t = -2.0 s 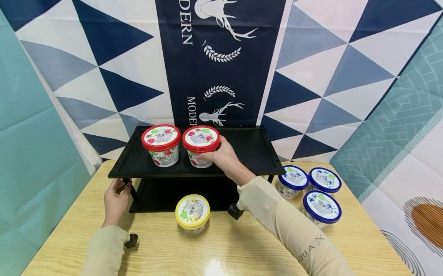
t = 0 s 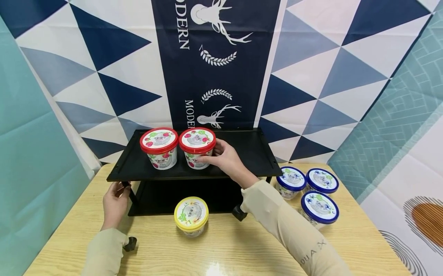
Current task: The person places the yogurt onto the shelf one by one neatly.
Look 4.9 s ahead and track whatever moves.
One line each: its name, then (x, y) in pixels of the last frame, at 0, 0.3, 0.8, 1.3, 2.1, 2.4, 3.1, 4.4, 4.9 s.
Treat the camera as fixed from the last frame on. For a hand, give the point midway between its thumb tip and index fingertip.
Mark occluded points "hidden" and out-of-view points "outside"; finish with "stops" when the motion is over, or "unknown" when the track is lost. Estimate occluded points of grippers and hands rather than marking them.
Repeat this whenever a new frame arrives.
right hand: (212, 148) (226, 150) (244, 157) (255, 166) (250, 190) (241, 198) (228, 206) (212, 212) (209, 213)

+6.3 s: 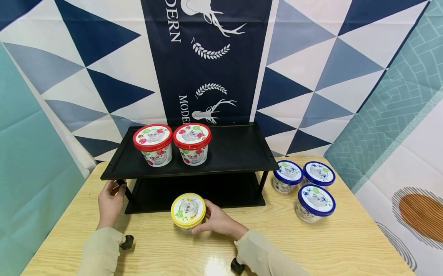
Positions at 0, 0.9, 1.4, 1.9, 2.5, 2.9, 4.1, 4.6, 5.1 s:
yellow-lidded yogurt tub: (188, 213) (188, 213) (188, 213) (189, 214) (197, 210) (203, 206) (216, 200) (218, 200) (220, 196)
right hand: (200, 213) (198, 213) (198, 212) (199, 213) (207, 208) (212, 205) (225, 201) (228, 200) (229, 196)

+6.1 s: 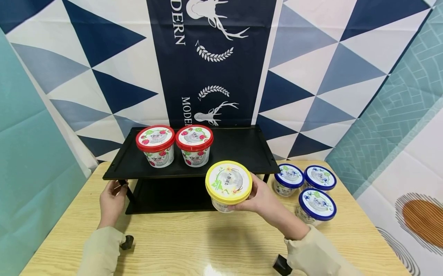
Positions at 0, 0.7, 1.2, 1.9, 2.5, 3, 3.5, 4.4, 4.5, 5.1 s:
yellow-lidded yogurt tub: (228, 186) (232, 171) (234, 161) (237, 153) (238, 149) stops
right hand: (237, 186) (241, 171) (244, 162) (245, 154) (245, 149) stops

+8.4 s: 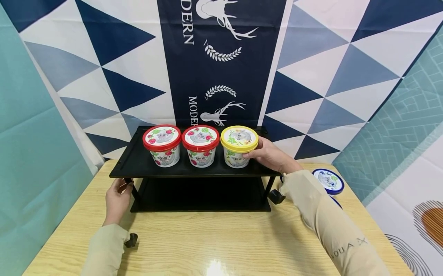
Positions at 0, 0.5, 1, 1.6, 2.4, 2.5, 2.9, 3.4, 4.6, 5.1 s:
right hand: (249, 146) (249, 147) (254, 143) (271, 140) (300, 149) (303, 151) (317, 161) (331, 170) (358, 200) unknown

